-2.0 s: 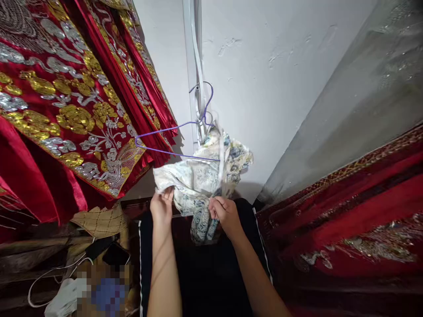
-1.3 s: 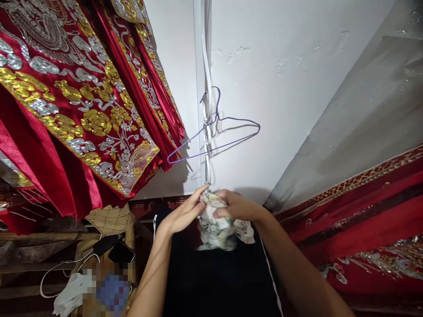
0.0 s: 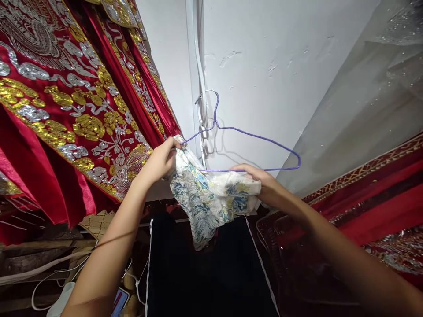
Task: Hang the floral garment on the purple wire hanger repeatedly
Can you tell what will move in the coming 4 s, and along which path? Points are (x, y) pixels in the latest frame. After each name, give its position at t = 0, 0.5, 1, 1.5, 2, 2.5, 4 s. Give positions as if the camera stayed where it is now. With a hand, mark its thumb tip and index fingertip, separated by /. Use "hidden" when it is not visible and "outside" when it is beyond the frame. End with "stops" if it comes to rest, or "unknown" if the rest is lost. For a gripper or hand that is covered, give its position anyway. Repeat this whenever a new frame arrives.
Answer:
white floral garment: (210, 195) (232, 193) (219, 185) (233, 201) (161, 237) (190, 187) (196, 182)
purple wire hanger: (225, 150) (215, 147) (210, 148) (211, 155) (178, 191) (191, 139) (192, 148)
left hand: (176, 155)/(183, 149) (177, 140)/(178, 137) (178, 149)/(179, 144) (207, 141)/(204, 138) (174, 135)/(168, 172) (141, 181)/(158, 173) (206, 221)/(205, 212)

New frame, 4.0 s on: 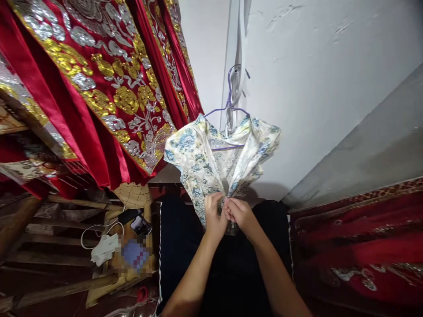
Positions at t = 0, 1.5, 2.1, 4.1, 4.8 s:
white floral garment: (218, 167) (230, 170) (235, 211) (244, 171) (251, 153)
purple wire hanger: (228, 128) (228, 128) (228, 128) (231, 126) (223, 111)
left hand: (224, 206)/(224, 198) (172, 167)/(179, 170) (232, 179)/(240, 171) (191, 122)/(183, 137) (203, 115)/(203, 116)
right hand: (222, 201)/(225, 213) (236, 193)/(236, 205) (232, 201)/(227, 196) unknown

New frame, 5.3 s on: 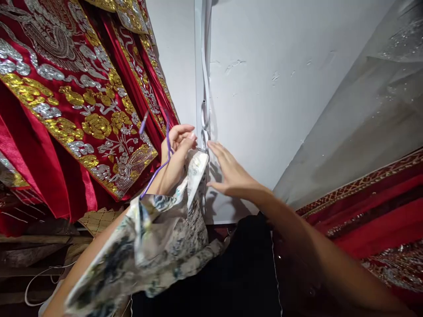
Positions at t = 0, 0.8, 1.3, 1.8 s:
white floral garment: (162, 238) (200, 194) (201, 188) (208, 184)
purple wire hanger: (169, 180) (208, 152) (212, 151) (212, 151)
left hand: (193, 134)/(193, 131) (184, 199)/(180, 190) (190, 215)/(184, 203) (213, 222)/(214, 229)
right hand: (208, 181)/(206, 147) (230, 179)/(235, 143) (206, 215)/(206, 227) (215, 185)/(213, 194)

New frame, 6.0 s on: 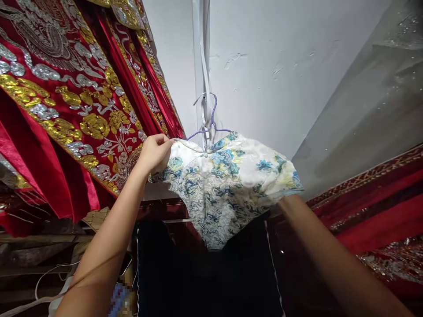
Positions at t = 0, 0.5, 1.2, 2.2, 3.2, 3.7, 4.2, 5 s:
white floral garment: (221, 183) (226, 213) (184, 188) (194, 183) (201, 187) (198, 183) (211, 186) (210, 203)
purple wire hanger: (211, 146) (210, 167) (185, 141) (202, 140) stops
left hand: (175, 141)/(171, 150) (211, 137)/(200, 152) (163, 182)/(180, 177) (192, 216)/(177, 207) (206, 157)/(208, 152) (183, 149)/(185, 152) (159, 191)/(164, 199) (201, 206)/(194, 213)

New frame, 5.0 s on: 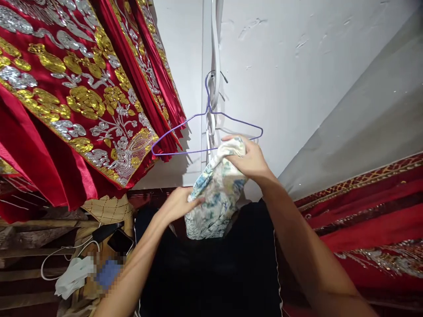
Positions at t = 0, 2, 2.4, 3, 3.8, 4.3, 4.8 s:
white floral garment: (215, 194) (219, 172) (226, 170) (228, 159) (220, 202) (217, 168) (212, 181)
purple wire hanger: (209, 131) (207, 124) (210, 121) (222, 136) (245, 163) (235, 123) (223, 135)
left hand: (205, 197)/(197, 204) (182, 123)/(184, 118) (203, 116)/(204, 111) unknown

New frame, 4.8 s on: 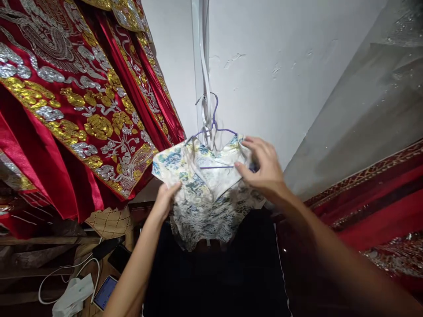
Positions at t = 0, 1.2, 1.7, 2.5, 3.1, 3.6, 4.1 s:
white floral garment: (208, 189) (197, 185) (217, 180) (212, 177) (214, 198) (207, 221) (209, 200)
left hand: (181, 182)/(180, 177) (179, 211)/(161, 203) (213, 217)/(214, 221) (180, 140)/(181, 140) (173, 192)/(177, 193) (200, 195)/(205, 189) (173, 200)/(162, 207)
right hand: (234, 167)/(238, 149) (208, 216)/(213, 226) (221, 171)/(220, 178) (215, 175)/(217, 184) (227, 204)/(233, 219) (205, 201)/(205, 202) (232, 164)/(233, 166)

